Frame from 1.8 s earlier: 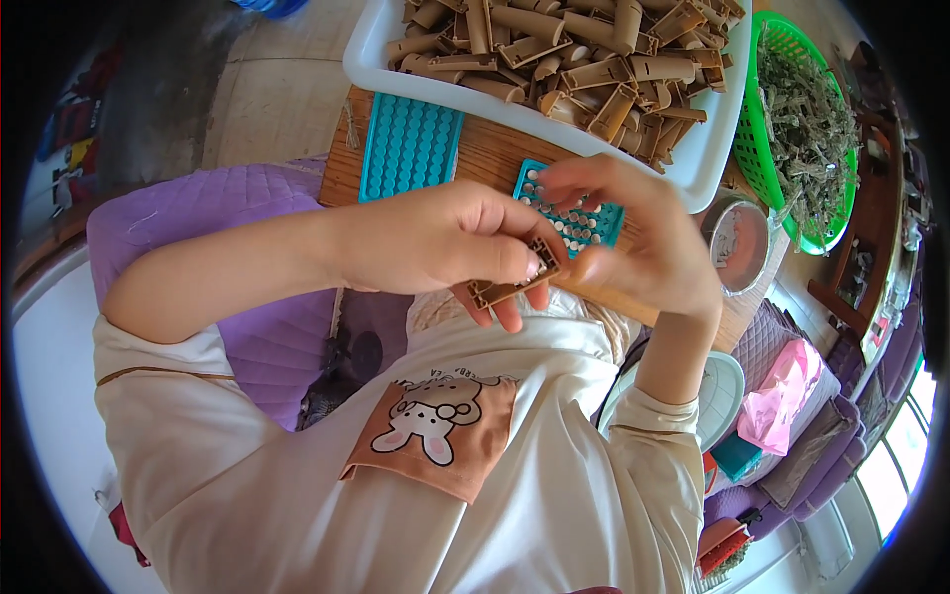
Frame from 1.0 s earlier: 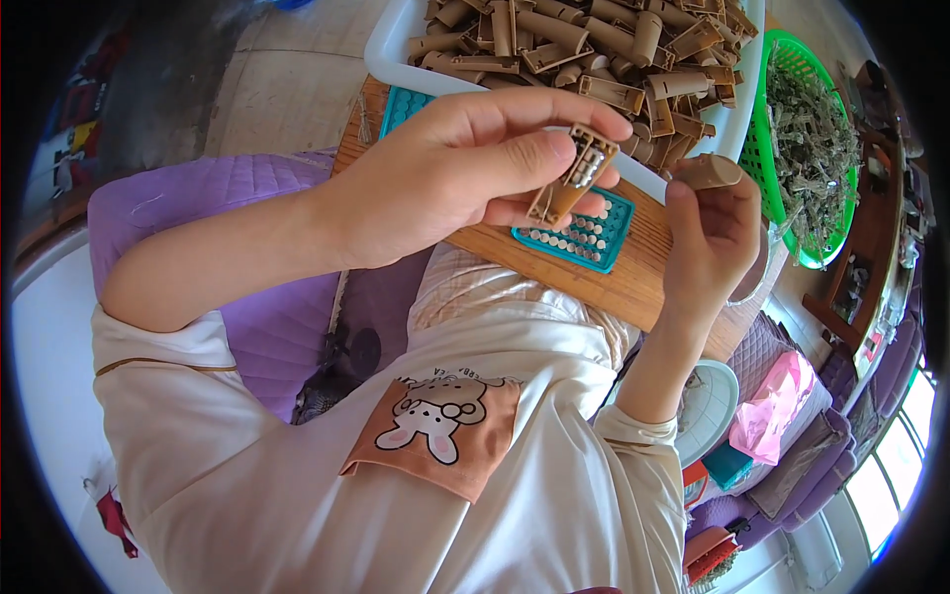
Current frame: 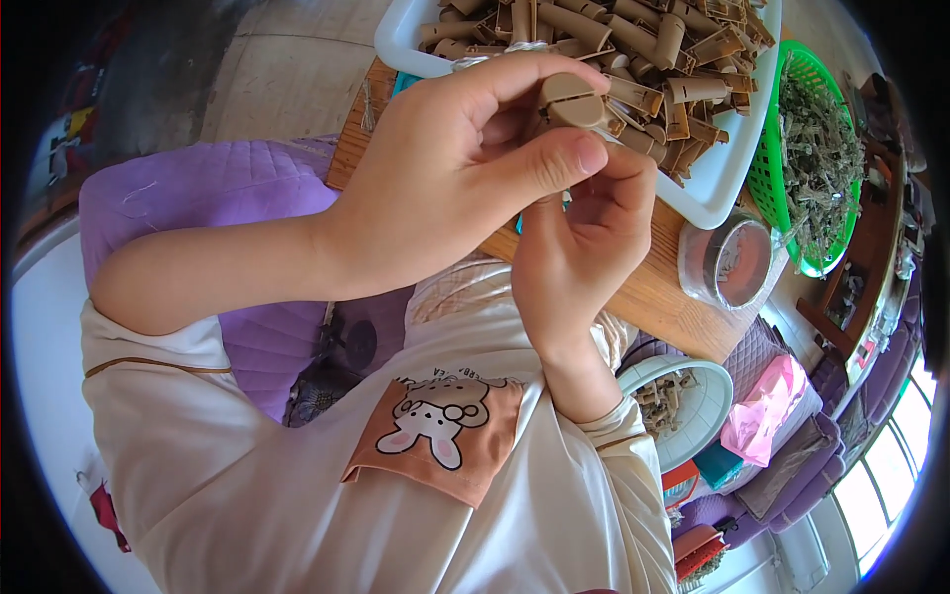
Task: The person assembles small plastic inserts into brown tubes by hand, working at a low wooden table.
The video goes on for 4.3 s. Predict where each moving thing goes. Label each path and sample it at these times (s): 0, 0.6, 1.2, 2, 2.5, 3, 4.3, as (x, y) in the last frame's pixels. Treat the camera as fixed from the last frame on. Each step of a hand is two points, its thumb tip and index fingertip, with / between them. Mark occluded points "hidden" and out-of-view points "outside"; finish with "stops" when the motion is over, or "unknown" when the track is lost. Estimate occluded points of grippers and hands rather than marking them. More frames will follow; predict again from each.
brown half-tube battery housing: (566, 89) (557, 93) (580, 201) (546, 202) (543, 209) (540, 212) (550, 229)
brown half-tube cover: (577, 111) (566, 102) (587, 208) (554, 209) (549, 215) (547, 218) (557, 235)
bundled LED wire string: hidden hidden hidden hidden (506, 253) (504, 253) (494, 319)
left hand: (595, 148)/(600, 90) (588, 123)/(584, 122) (606, 186)/(618, 207) (566, 186)/(581, 193) (567, 198)/(577, 203) (563, 204)/(575, 204) (556, 175)/(585, 233)
right hand: (542, 154)/(577, 143) (489, 179)/(498, 156) (738, 252)/(740, 246) (726, 235)/(731, 228) (734, 238)/(737, 228) (724, 239)/(726, 232) (601, 224)/(626, 206)

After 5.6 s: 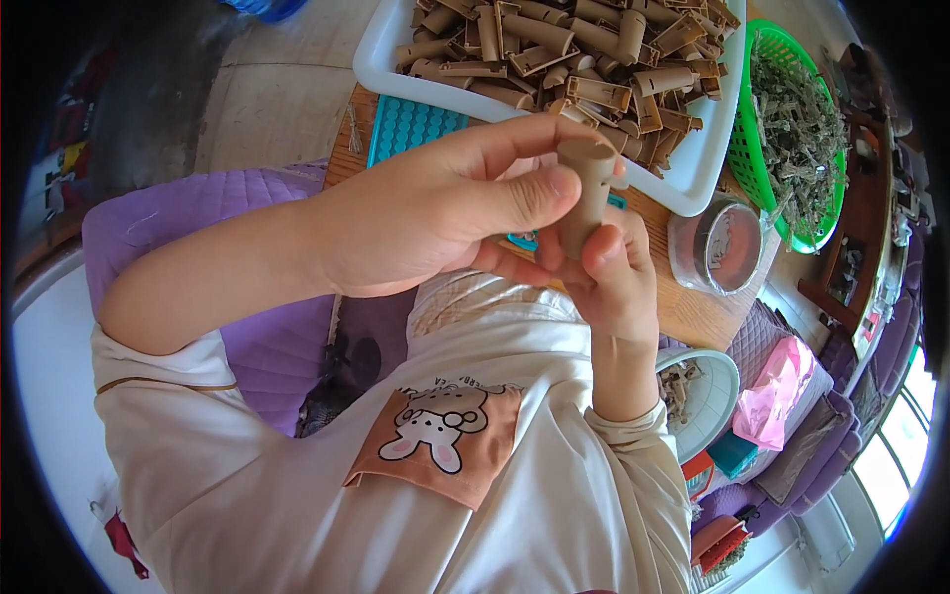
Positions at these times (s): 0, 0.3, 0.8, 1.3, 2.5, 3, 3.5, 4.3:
brown half-tube battery housing: (580, 193) (707, 340) hidden hidden hidden hidden hidden hidden
brown half-tube cover: (591, 196) (711, 344) hidden hidden hidden hidden hidden hidden
bundled LED wire string: hidden hidden hidden hidden (570, 331) (557, 245) (523, 144) (503, 214)
left hand: (583, 174)/(609, 168) (542, 151)/(551, 144) (517, 168)/(522, 164) (520, 188)/(524, 187) (558, 290)/(567, 245) (555, 279)/(545, 234) (530, 177)/(538, 153) (544, 122)/(551, 93)
right hand: (608, 241)/(544, 266) (695, 352)/(686, 343) (698, 268)/(702, 247) (696, 188)/(708, 180) (577, 319)/(571, 313) (542, 263)/(569, 231) (527, 221)/(552, 162) (685, 4)/outside

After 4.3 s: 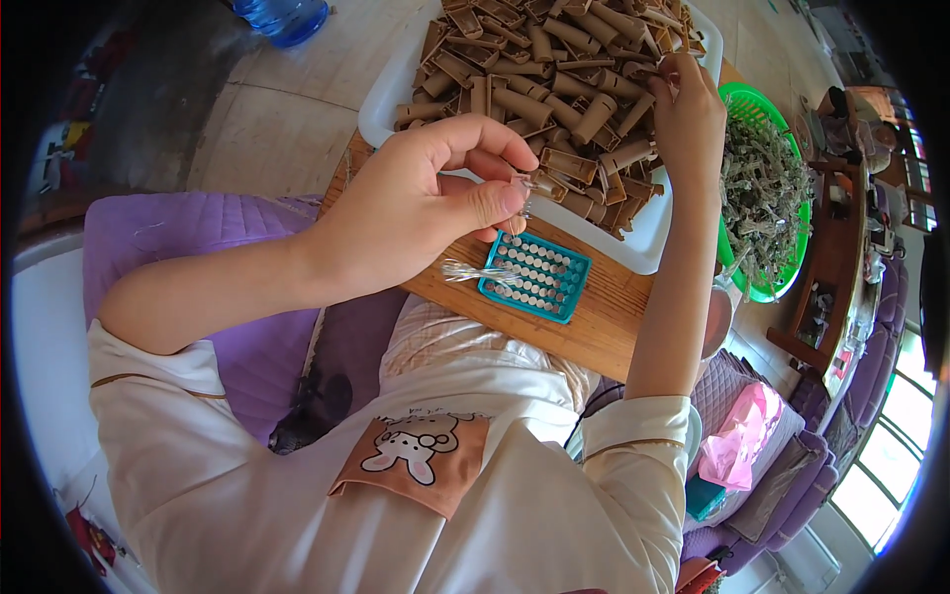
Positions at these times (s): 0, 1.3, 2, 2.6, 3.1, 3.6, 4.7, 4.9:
bundled LED wire string: (481, 272) (453, 284) (500, 278) (507, 286) (502, 294) (494, 313) hidden hidden
brown half-tube battery housing: (653, 74) (520, 188) (514, 183) (511, 168) (508, 170) (510, 175) (524, 188) (521, 204)
left hand: (521, 197)/(530, 170) (534, 191)/(551, 170) (525, 170)/(537, 153) (524, 148)/(537, 134) (523, 152)/(534, 134) (509, 149)/(533, 132) (531, 221)/(541, 173) (530, 237)/(541, 197)
right hand: (662, 78)/(666, 67) (503, 246)/(525, 200) (518, 231)/(542, 213) (526, 224)/(551, 191) (532, 222)/(533, 182) (541, 227)/(523, 225) (524, 236)/(558, 179) (496, 228)/(534, 183)

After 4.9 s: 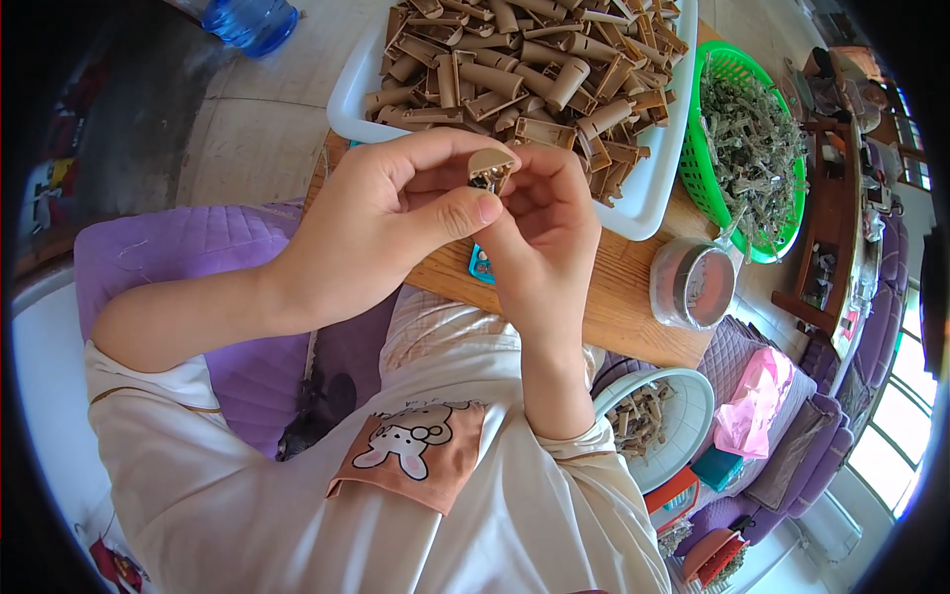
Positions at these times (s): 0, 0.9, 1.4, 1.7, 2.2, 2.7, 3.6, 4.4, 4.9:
brown half-tube battery housing: (491, 171) (485, 265) (492, 278) (485, 279) (480, 258) (476, 247) (485, 262) (488, 262) (486, 275)
silver button battery: hidden hidden hidden hidden hidden (536, 295) (536, 265) hidden hidden
left hand: (501, 202)/(513, 162) (504, 253)/(522, 225) (500, 286)/(514, 250) (497, 282)/(515, 258) (496, 243)/(513, 248) (489, 219)/(510, 229) (498, 251)/(516, 244) (488, 272)/(508, 260) (494, 280)/(507, 277)
right hand: (469, 200)/(505, 149) (560, 278)/(561, 258) (539, 285)/(574, 284) (501, 284)/(526, 294) (555, 293)/(561, 276) (544, 296)/(542, 254) (528, 273)/(583, 242) (533, 276)/(542, 270) (566, 244)/(572, 237)

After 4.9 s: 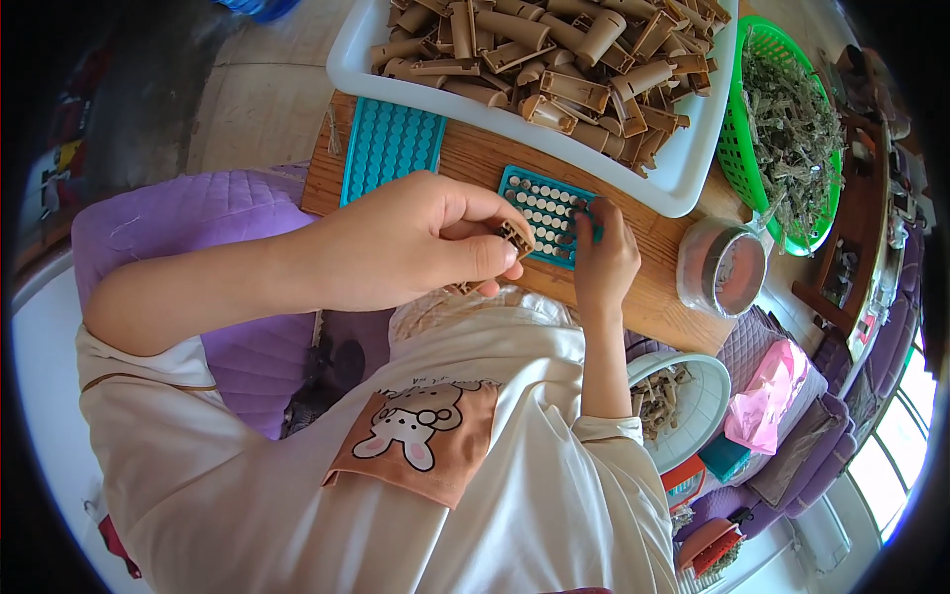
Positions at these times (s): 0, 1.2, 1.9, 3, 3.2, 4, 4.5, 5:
brown half-tube battery housing: (502, 249) (525, 264) (509, 262) (526, 218) (519, 183) (530, 105) (532, 143) (471, 250)
brown half-tube cover: hidden hidden hidden (734, 105) (678, 164) (562, 117) (547, 149) (477, 255)
silver button battery: hidden (538, 278) (516, 275) hidden hidden hidden hidden hidden
left hand: (510, 256)/(526, 252) (506, 307)/(531, 257) (487, 282)/(520, 248) (533, 211)/(561, 190) (523, 165)/(552, 142) (528, 159)/(543, 84) (567, 216)/(554, 135) (510, 224)/(492, 273)
right hand: (591, 215)/(598, 208) (523, 287)/(572, 298) (530, 283)/(553, 261) (712, 106)/(722, 86) (659, 188)/(678, 142) (512, 170)/(543, 139) (447, 188)/(452, 168) (757, 290)/(753, 284)

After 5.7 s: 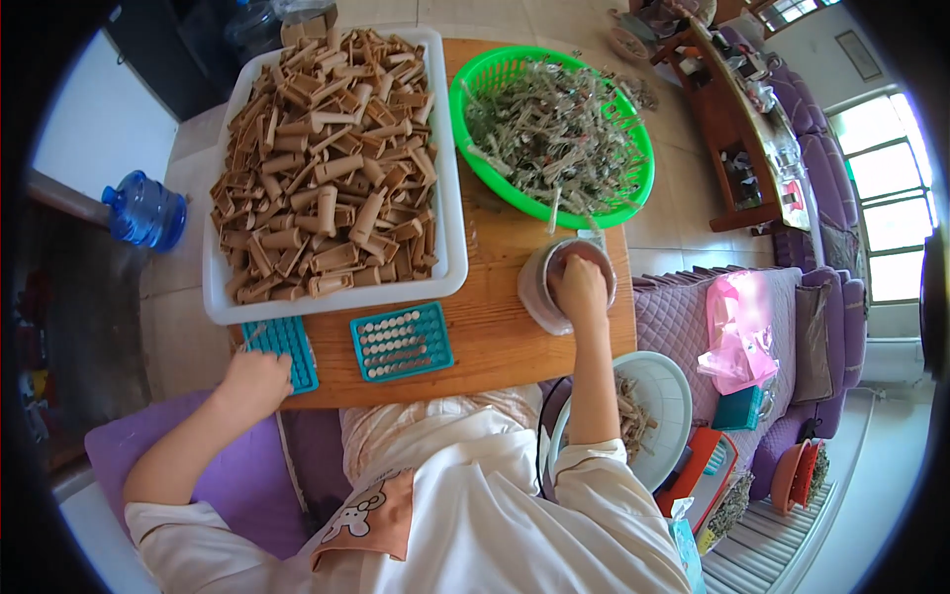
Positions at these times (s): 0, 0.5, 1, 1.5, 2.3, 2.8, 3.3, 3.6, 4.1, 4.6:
bundled LED wire string: (255, 333) (257, 342) (257, 347) (258, 351) (255, 349) (299, 356) (308, 373) (314, 385) (319, 391) (332, 398)
brown half-tube battery housing: hidden hidden hidden hidden hidden (345, 392) (309, 354) (299, 332) (301, 318) (315, 331)
brown half-tube cover: hidden hidden hidden hidden hidden (349, 395) (314, 354) (304, 331) (306, 317) (320, 330)
small white plastic tab: hidden hidden hidden hidden hidden (539, 231) (504, 234) (431, 264) (308, 293) hidden
round clear plastic tub: (566, 285) (547, 280) (513, 277) (512, 276) (510, 277) (490, 285) stops
right hand: (555, 272)/(566, 270) (528, 266)/(541, 264) (497, 254)/(499, 254) (488, 261)/(496, 257) (506, 260)/(506, 254) (540, 239)/(537, 233) (514, 237)/(508, 224) (444, 246)/(444, 242) (320, 290)/(323, 284) (330, 299)/(331, 298)

